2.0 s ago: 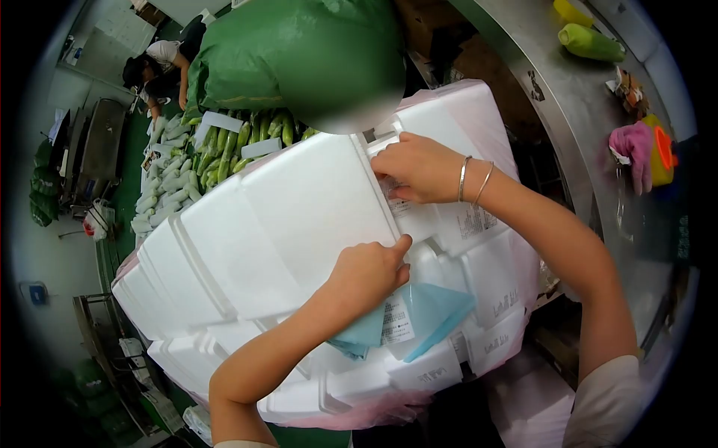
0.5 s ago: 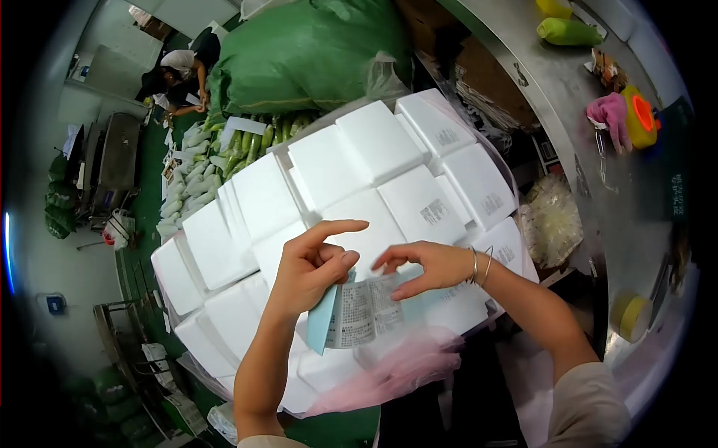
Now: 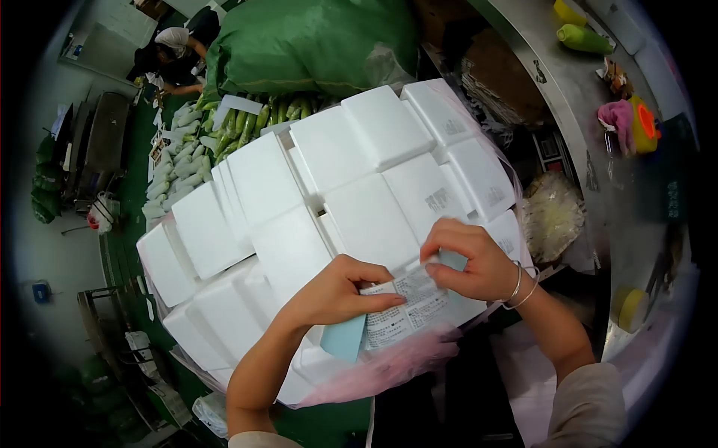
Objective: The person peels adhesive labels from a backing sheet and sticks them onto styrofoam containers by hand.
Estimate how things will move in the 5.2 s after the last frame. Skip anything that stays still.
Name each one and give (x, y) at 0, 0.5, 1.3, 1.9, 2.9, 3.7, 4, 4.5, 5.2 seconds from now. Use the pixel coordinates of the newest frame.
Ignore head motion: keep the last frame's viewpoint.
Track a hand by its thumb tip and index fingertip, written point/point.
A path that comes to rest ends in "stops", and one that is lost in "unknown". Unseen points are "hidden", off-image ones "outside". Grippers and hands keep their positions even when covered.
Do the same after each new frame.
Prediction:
blue label backing sheet: (381, 316) (395, 269) (412, 252) (407, 326) (342, 302) (355, 347) (360, 358) (355, 341) (360, 302)
printed adhesive label: (417, 293) (423, 249) (435, 194) (397, 125) stops
printed adhesive label: (387, 325) (409, 276) (399, 276) (409, 336) (355, 302) (414, 209) (376, 231) stops
printed adhesive label: hidden hidden hidden hidden (342, 319) (322, 366) (331, 375) (335, 357) (359, 317)
left hand: (400, 301)/(396, 296) (414, 255)/(419, 241) (401, 255)/(403, 254) (406, 319)/(411, 317) (313, 286)/(331, 302) (304, 338)/(316, 349) (317, 349)/(326, 359) (320, 325)/(328, 337) (339, 299)/(345, 314)
right hand: (433, 280)/(425, 265) (434, 241)/(424, 229) (445, 177)/(447, 173) (397, 117)/(408, 98) (342, 288)/(349, 279) (417, 218)/(417, 216) (367, 262)/(366, 251) (358, 223)/(357, 219) (364, 313)/(366, 299)

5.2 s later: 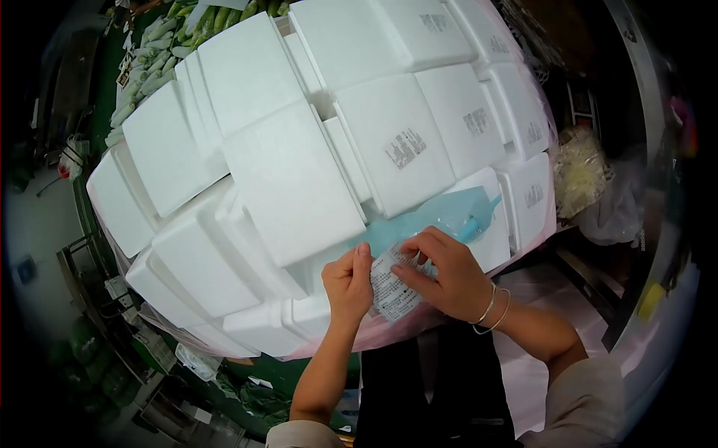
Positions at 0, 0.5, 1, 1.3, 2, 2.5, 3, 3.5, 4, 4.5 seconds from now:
blue label backing sheet: (398, 252) (395, 250) (418, 258) (421, 262) (432, 237) (507, 257) (479, 337) (387, 371) (393, 349) (363, 365)
printed adhesive label: (393, 274) (428, 255) (372, 28) (348, 48) stops
left hand: (364, 246)/(370, 267) (394, 255)/(396, 257) (383, 268)/(389, 277) (384, 274)/(389, 283) (390, 241)/(386, 227) (401, 221)/(383, 215) (400, 289)/(409, 315) (316, 364)/(367, 357) (337, 401)/(344, 389) (209, 386)/(211, 379)
right hand: (406, 271)/(411, 251) (436, 235)/(431, 241) (367, 32)/(370, 27) (311, 77)/(315, 66) (476, 284)/(467, 273) (572, 272)/(560, 261) (524, 364)/(537, 318) outside (330, 420)/(323, 390) (465, 346)/(461, 333)

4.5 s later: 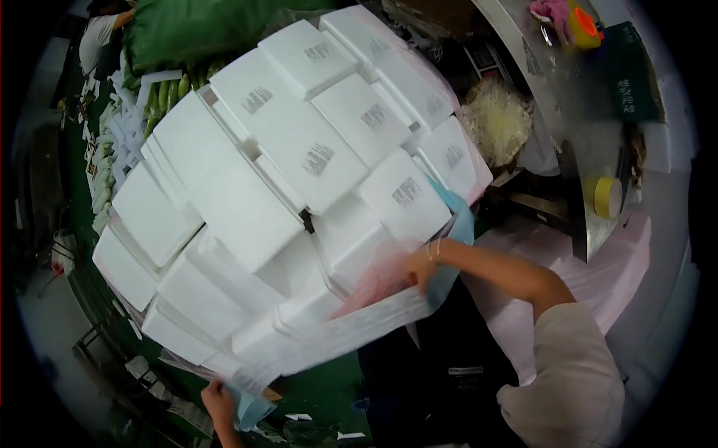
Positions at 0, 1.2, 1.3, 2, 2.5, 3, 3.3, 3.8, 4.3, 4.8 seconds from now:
blue label backing sheet: (337, 336) (411, 390) (365, 400) (306, 367) (362, 344) (340, 352) (340, 355) (349, 355) (322, 335) (331, 335)
torn strip of blue backing: hidden (469, 305) (466, 334) hidden hidden hidden hidden hidden hidden hidden
printed adhesive label: hidden hidden hidden hidden (381, 336) (364, 336) (362, 340) (375, 336) (394, 275) (382, 273)
printed adhesive label: hidden hidden hidden hidden hidden hidden hidden (360, 348) (315, 341) (328, 341)
pink plastic wrap: (376, 286) (376, 286) (376, 286) (385, 327) (396, 321) stops
left hand: (223, 391)/(224, 384) (436, 375)/(425, 374) (387, 383)/(377, 383) (292, 354)/(290, 362) (368, 340)/(364, 340) (352, 342)/(354, 327) (346, 353)/(357, 335) (355, 348)/(362, 333) (309, 341)/(311, 326) (322, 341)/(325, 327)
right hand: (420, 298)/(417, 289) (464, 355)/(469, 358) (521, 334)/(517, 344) (420, 313)/(419, 307) (386, 327)/(382, 302) (361, 335)/(365, 317) (364, 340)/(365, 334) (379, 334)/(375, 330) (390, 287)/(391, 280) (393, 257)/(387, 255)

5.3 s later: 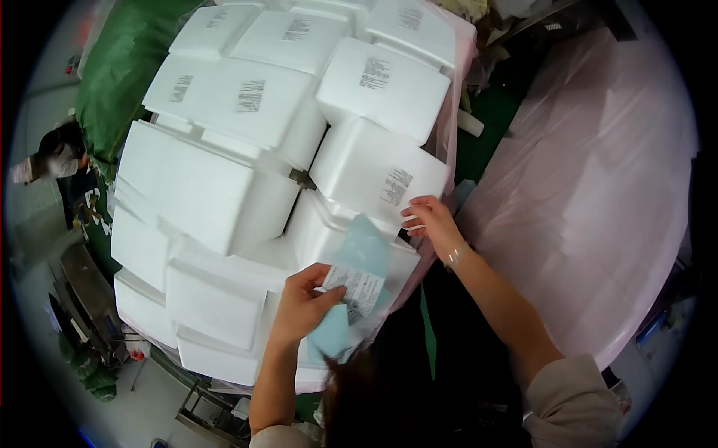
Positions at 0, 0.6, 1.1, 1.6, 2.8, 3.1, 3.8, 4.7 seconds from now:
blue label backing sheet: (351, 286) (349, 324) (349, 341) (349, 412) (371, 329) (377, 337) (370, 334) (349, 319)
printed adhesive label: (353, 288) (370, 298) (387, 324) (377, 291) (357, 261) stops
printed adhesive label: hidden hidden (367, 345) hidden (405, 296) (399, 316) (419, 307) (374, 256)
white styrofoam container: (348, 246) (348, 246) (348, 246) (348, 246) (348, 246) (348, 246) (348, 246) (343, 297)
left hand: (344, 291)/(343, 277) (354, 316)/(358, 291) (352, 349)/(377, 320) (358, 404)/(362, 393) (367, 330)/(366, 317) (380, 327)/(390, 305) (370, 326)/(388, 306) (353, 300)/(347, 273)
right hand: (414, 207)/(411, 200) (381, 284)/(381, 253) (402, 322)/(383, 321) (377, 290)/(376, 284) (408, 296)/(396, 280) (406, 312)/(406, 289) (440, 306)/(435, 305) (381, 257)/(392, 249)

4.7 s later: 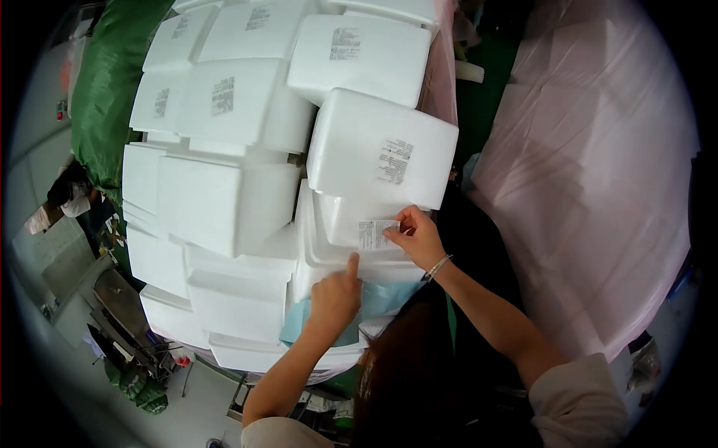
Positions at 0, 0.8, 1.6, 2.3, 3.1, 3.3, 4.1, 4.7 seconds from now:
blue label backing sheet: (359, 305) (336, 302) (189, 286) (235, 316) (226, 199) (223, 183) (227, 261) (194, 262)
printed adhesive label: (378, 234) (353, 226) hidden hidden hidden hidden hidden hidden
printed adhesive label: hidden hidden (176, 274) (103, 212) (38, 108) (90, 124) (179, 185) (172, 175)
white styrofoam container: (353, 280) (330, 256) (320, 260) stops
white styrofoam container: (208, 204) (208, 204) (208, 204) (208, 204) (208, 204) (194, 195) (210, 232) (187, 213)
left hand: (360, 284)/(352, 256) (350, 265)/(344, 234) (195, 275)/(196, 269) (185, 300)/(181, 277) (220, 251)/(225, 232) (211, 150)/(207, 146) (227, 216)/(222, 221) (177, 205)/(177, 207)
right hand: (385, 234)/(397, 224) (350, 230)/(342, 221) (148, 220)/(122, 201) (166, 281)/(176, 268) (53, 78)/(43, 101) (102, 96)/(102, 95) (181, 176)/(159, 177) (157, 175)/(162, 172)

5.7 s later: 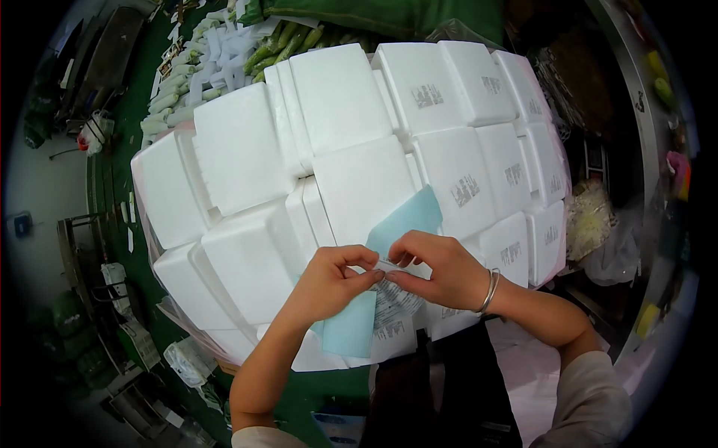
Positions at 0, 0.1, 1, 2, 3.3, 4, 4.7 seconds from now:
blue label backing sheet: (370, 286) (372, 284) (358, 252) (344, 193) (364, 258) (329, 383) (317, 344)
printed adhesive label: (393, 289) (398, 290) (481, 225) (371, 100) hidden hidden hidden
printed adhesive label: hidden hidden hidden hidden (378, 253) (352, 378) (333, 330)
white styrofoam container: (339, 99) (339, 99) (339, 99) (298, 103) (331, 107) stops
left hand: (377, 277)/(378, 271) (381, 283)/(382, 274) (338, 227)/(336, 217) (363, 160)/(363, 141) (362, 214)/(335, 218) (345, 387)/(348, 365) (326, 335)/(334, 324)
right hand: (393, 278)/(400, 259) (392, 273)/(399, 262) (507, 221)/(512, 219) (376, 103)/(354, 78) (415, 239)/(392, 217) (359, 379)/(355, 355) (357, 318)/(348, 314)

